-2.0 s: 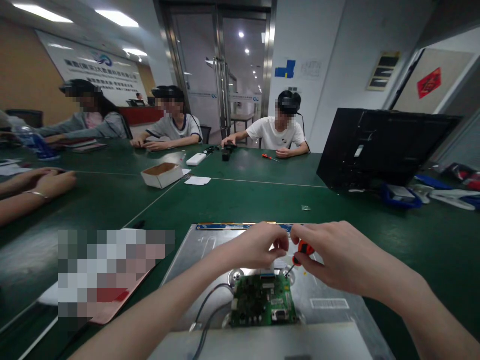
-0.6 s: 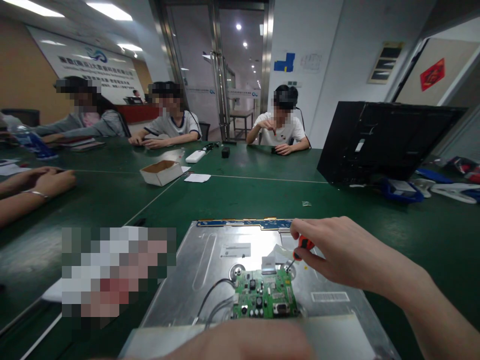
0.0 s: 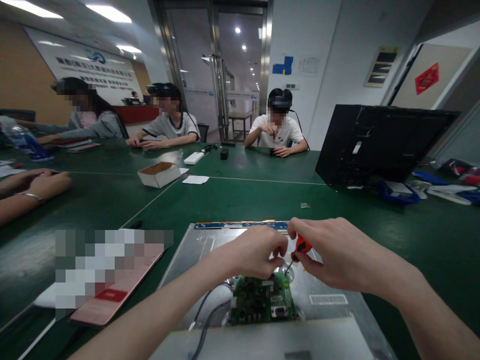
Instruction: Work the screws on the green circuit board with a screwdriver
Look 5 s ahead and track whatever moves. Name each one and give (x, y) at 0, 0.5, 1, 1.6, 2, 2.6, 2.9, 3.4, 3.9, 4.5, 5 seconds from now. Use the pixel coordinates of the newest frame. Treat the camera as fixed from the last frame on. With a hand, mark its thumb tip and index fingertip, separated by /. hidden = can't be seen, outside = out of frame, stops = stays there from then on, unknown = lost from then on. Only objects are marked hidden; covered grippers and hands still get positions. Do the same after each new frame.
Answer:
left hand: (277, 262)/(279, 263) (279, 275)/(280, 277) (281, 275)/(285, 276) (279, 274)/(288, 277) (278, 273)/(286, 276) (279, 275)/(284, 275) (278, 274)/(288, 276) (278, 273)/(290, 275) (277, 274)/(285, 275) stops
right hand: (303, 252)/(296, 246) (301, 254)/(295, 246) (299, 254)/(295, 247) (294, 249)/(299, 247) (292, 251)/(298, 244) (297, 247)/(296, 243) (289, 249)/(295, 245) (292, 250)/(298, 247) (298, 250)/(297, 245) (296, 253)/(297, 247) (300, 254)/(294, 246)

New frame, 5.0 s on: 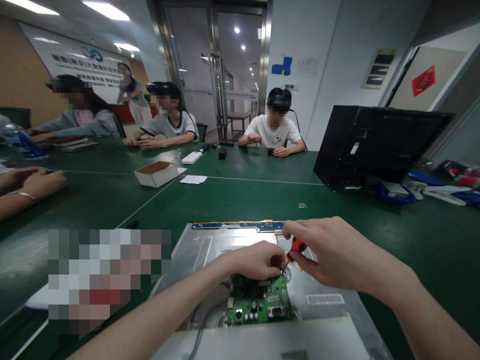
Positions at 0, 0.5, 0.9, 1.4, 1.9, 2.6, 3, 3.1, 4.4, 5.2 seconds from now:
right hand: (297, 254)/(290, 246) (298, 253)/(294, 249) (298, 253)/(293, 245) (297, 250)/(292, 242) (289, 248)/(292, 239) (293, 248)/(291, 240) (291, 249)/(289, 238) (291, 247)/(290, 239) (299, 248)/(291, 239) (295, 244)/(296, 241)

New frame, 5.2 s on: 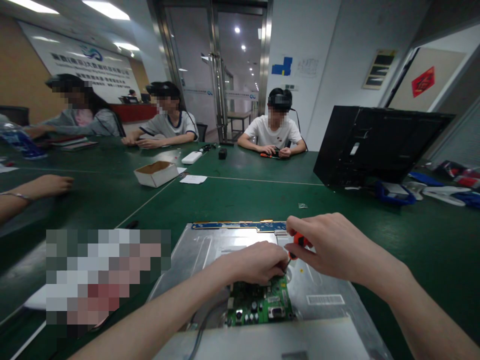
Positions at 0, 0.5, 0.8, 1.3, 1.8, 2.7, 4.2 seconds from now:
orange and black screwdriver: (299, 241) (302, 240) (304, 236) (306, 228) (301, 246) (298, 248) (308, 260)
left hand: (277, 273)/(281, 277) (278, 276)/(280, 277) (274, 263)/(282, 263) (249, 244)/(247, 246) (239, 259)/(241, 261) (239, 249)/(242, 254) (237, 246)/(243, 251)
right hand: (296, 245)/(296, 241) (296, 242)/(301, 238) (297, 238)/(302, 234) (301, 229)/(309, 224) (308, 238)/(310, 242) (305, 239)/(305, 242) (312, 249)/(314, 255)

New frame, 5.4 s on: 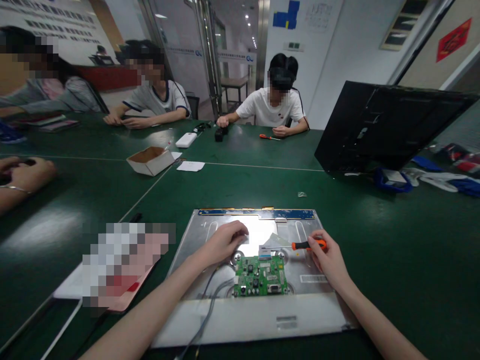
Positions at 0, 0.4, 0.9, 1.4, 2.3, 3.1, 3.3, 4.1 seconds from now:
orange and black screwdriver: (302, 245) (312, 241) (312, 240) (316, 240) (311, 245) (314, 244) (314, 245) (321, 241)
left hand: (244, 236)/(246, 239) (244, 236)/(246, 239) (243, 234)/(246, 235) (277, 282)/(285, 287) (283, 293)/(290, 297) stops
right hand: (307, 238)/(310, 243) (317, 233)/(319, 237) (318, 232)/(320, 236) (322, 231)/(322, 236) (317, 235)/(319, 241) (321, 235)/(322, 241) (320, 235)/(321, 241) (328, 233)/(331, 230)

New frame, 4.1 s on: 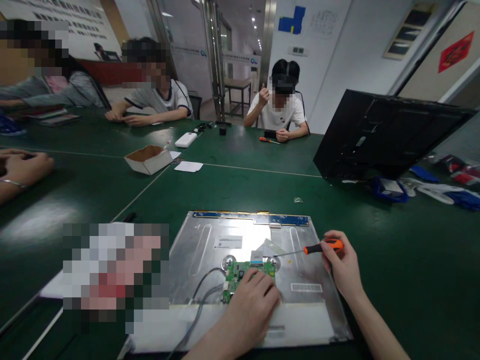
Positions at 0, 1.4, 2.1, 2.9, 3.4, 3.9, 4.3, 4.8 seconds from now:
orange and black screwdriver: (313, 249) (309, 286) (305, 288) (299, 294) (297, 289) (296, 291) (299, 296) (294, 300)
right hand: (321, 242)/(324, 238) (319, 294)/(322, 267) (311, 299)/(313, 271) (301, 306)/(303, 278) (300, 299)/(300, 278) (293, 294)/(302, 281) (298, 302)/(308, 290) (296, 311)/(295, 294)

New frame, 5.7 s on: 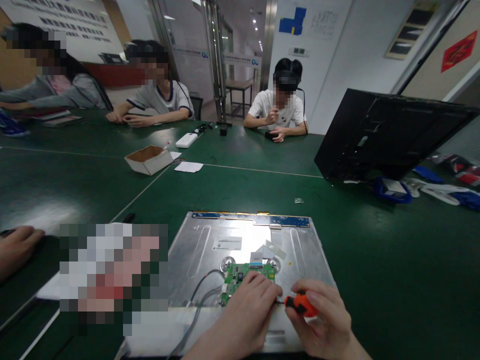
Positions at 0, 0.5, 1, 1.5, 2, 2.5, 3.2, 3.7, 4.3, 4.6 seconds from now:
right hand: (294, 308)/(301, 303) (300, 313)/(305, 296) (302, 310)/(301, 290) (304, 309)/(303, 286) (303, 309)/(305, 289) (297, 298)/(302, 288) (300, 303)/(303, 292) (300, 300)/(304, 289) (299, 300)/(300, 292) (309, 308)/(303, 281)

